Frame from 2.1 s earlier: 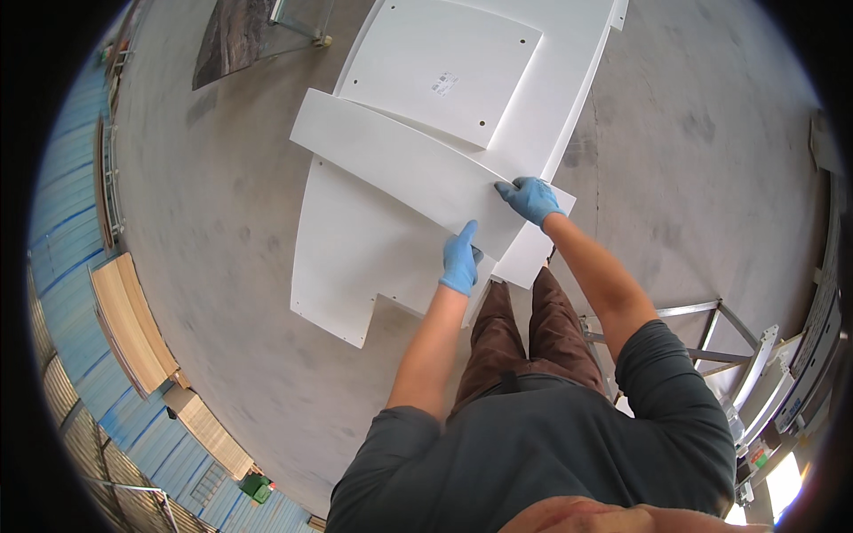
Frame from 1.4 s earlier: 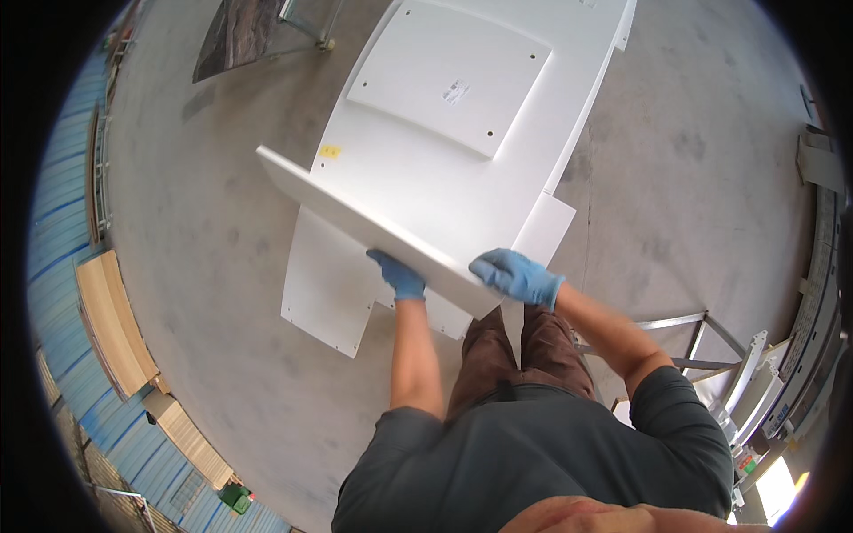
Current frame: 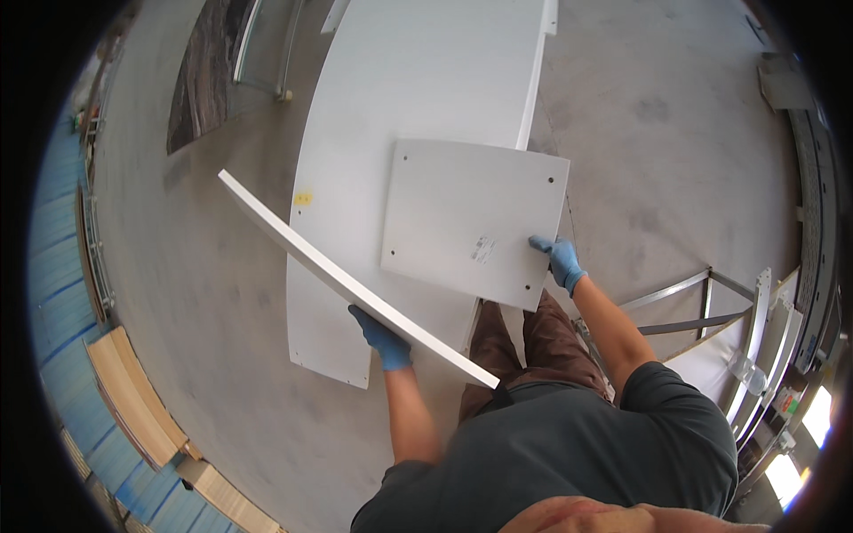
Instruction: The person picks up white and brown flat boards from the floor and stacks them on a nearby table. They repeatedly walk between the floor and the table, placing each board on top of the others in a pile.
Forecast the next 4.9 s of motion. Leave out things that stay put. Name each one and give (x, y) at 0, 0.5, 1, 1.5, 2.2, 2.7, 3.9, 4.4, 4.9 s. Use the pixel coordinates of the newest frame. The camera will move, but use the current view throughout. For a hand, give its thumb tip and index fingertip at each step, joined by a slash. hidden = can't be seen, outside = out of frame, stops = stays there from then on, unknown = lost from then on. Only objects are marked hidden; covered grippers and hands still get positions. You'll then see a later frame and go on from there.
plain oblong white board: (349, 293) (350, 318) (429, 329) (594, 288) (676, 367) (657, 409) (693, 452) (694, 427) (711, 403)
square white board with four holes: (473, 220) (551, 250) (680, 357) (660, 472) (648, 472) (662, 425) (697, 395) stops
left hand: (344, 313)/(371, 309) (362, 314)/(373, 322) (451, 325)/(455, 333) (589, 332)/(579, 280) (671, 381)/(669, 365) (640, 406)/(641, 395) (661, 430)/(643, 437) (606, 398)/(592, 399) (617, 247)/(606, 252)
right hand: (533, 237)/(531, 240) (576, 272)/(568, 264) (678, 404)/(677, 387) (627, 509)/(631, 499) (620, 506)/(625, 497) (647, 465)/(647, 458) (672, 449)/(687, 442) (656, 410)/(684, 402) (654, 411)/(682, 404)

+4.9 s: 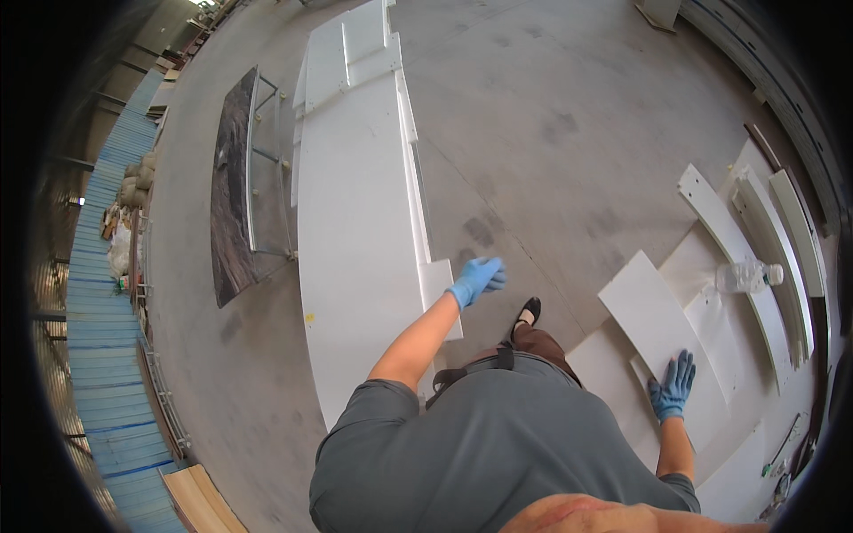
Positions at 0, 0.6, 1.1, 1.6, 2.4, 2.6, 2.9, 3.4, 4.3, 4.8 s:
left hand: (499, 260)/(502, 269) (449, 231)/(449, 242) (430, 125)/(432, 134) (416, 97)/(420, 101) (386, 41)/(390, 46) (390, 34)/(394, 36) (387, 26)/(391, 29) (367, 27)/(372, 31) (351, 58)/(354, 69) (349, 90)/(354, 103)
right hand: (655, 380)/(677, 356) (613, 238)/(625, 224) (575, 194)/(583, 205) (558, 66)/(567, 75) (468, 6)/(476, 11) outside/(469, 0) outside outside (346, 19)/(342, 21) (339, 35)/(336, 34)

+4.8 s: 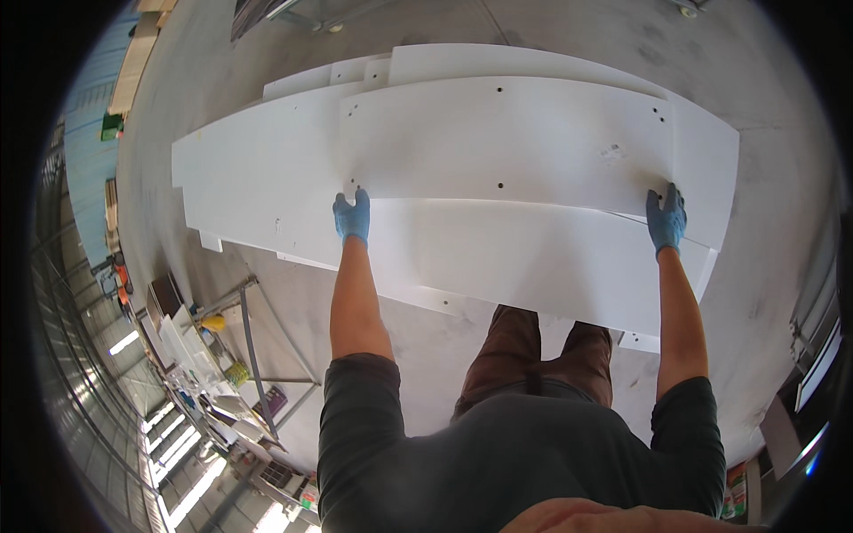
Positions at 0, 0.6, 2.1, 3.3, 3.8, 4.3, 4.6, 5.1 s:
long white panel with drilled holes: (504, 139) (508, 146) (569, 261) (424, 315) (291, 307) (236, 321) (221, 331) (216, 333)
left hand: (361, 190)/(340, 194) (354, 164)/(354, 188) (418, 252)/(415, 272) (311, 386)/(329, 387) (270, 405)/(283, 405) (271, 411)/(280, 405) (260, 408)/(268, 401) (244, 383)/(252, 376)
right hand: (652, 191)/(672, 183) (674, 172)/(679, 192) (704, 289)/(692, 295) (596, 246)/(592, 248) (292, 182)/(318, 188) (173, 241)/(187, 234) (161, 274)/(170, 264) (164, 310)/(167, 299)

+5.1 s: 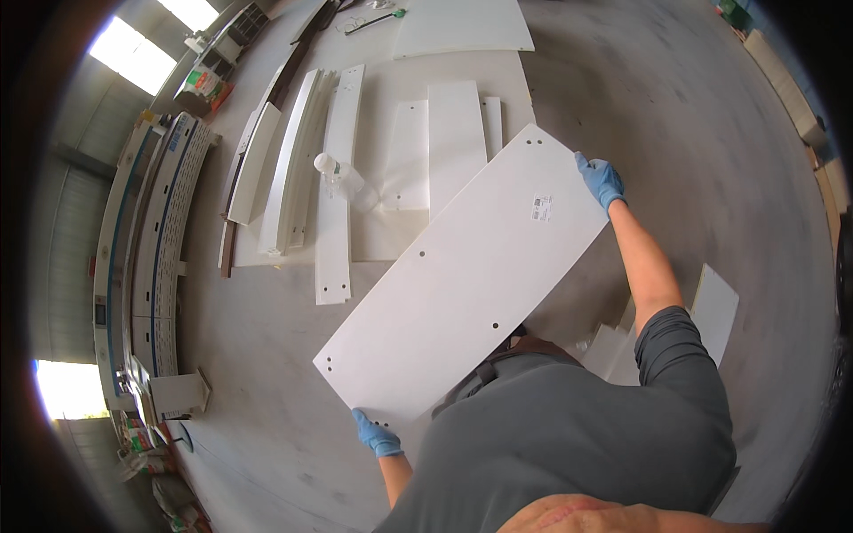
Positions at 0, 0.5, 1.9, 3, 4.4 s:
long white panel with drilled holes: (457, 286) (487, 230) (451, 147) stops
left hand: (354, 409)/(364, 402) (384, 374)/(392, 369) (457, 303)/(457, 335) (521, 14)/(505, 10) (515, 12)/(496, 17)
right hand: (575, 155)/(589, 179) (578, 112)/(591, 133) (490, 67)/(486, 64) (601, 58)/(606, 67) (533, 11)/(536, 13)

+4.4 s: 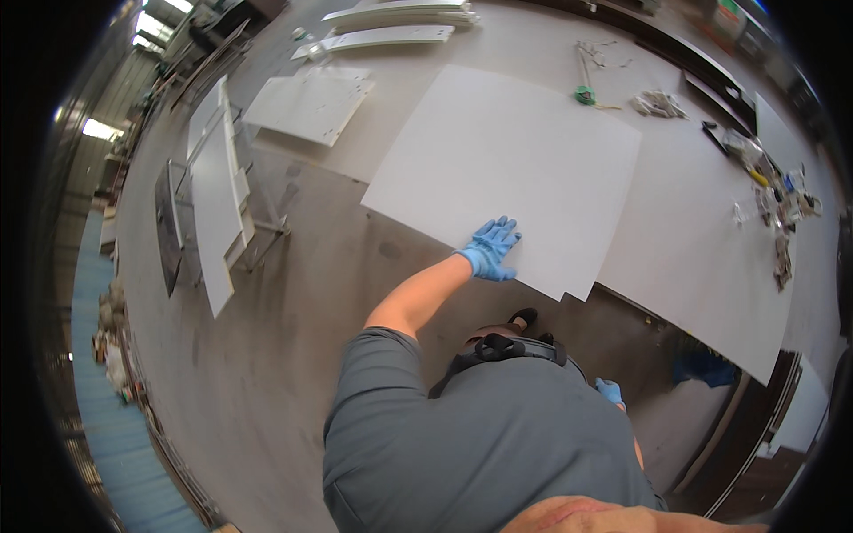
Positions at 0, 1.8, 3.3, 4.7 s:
left hand: (512, 272)/(516, 233) (701, 353)/(720, 331) (766, 418)/(761, 411) (758, 416)/(755, 412)
right hand: (597, 379)/(595, 385) (640, 459)/(630, 460) (731, 478)/(725, 480) (769, 449)/(767, 450)

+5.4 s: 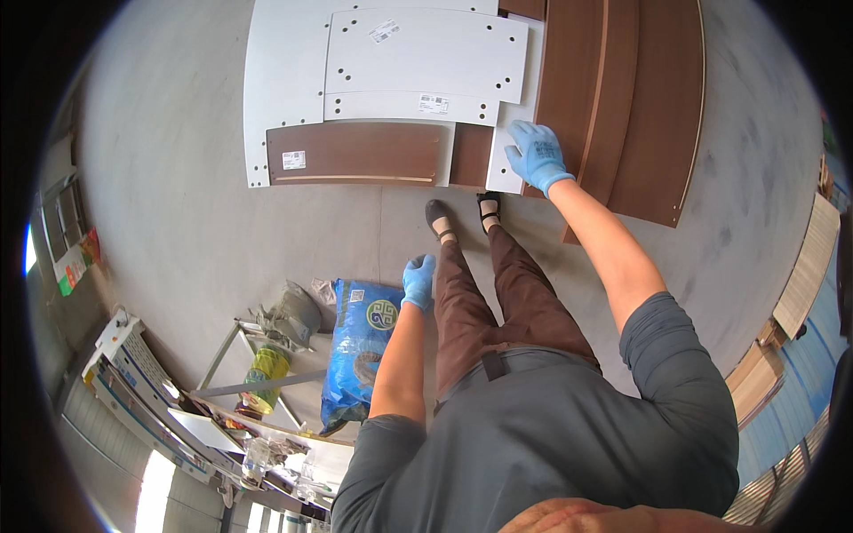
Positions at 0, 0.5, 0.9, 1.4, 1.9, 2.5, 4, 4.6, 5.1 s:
short white slat with label: (411, 107) (404, 105) (414, 109) (429, 109) (434, 108) (434, 111) (445, 110) stops
left hand: (431, 255)/(429, 255) (438, 264)/(435, 263) (435, 268)/(433, 268) (442, 265)/(440, 265) (439, 265)/(437, 265) (441, 263)/(439, 263) (446, 261)/(444, 262) (457, 290)/(456, 291) (441, 323)/(440, 321)
right hand: (512, 146)/(514, 132) (479, 136)/(470, 108) (498, 128)/(485, 113) (516, 133)/(507, 120) (509, 125)/(506, 100) (497, 115)/(496, 82) (555, 182)/(560, 157) (541, 215)/(536, 196) (523, 248)/(527, 245)

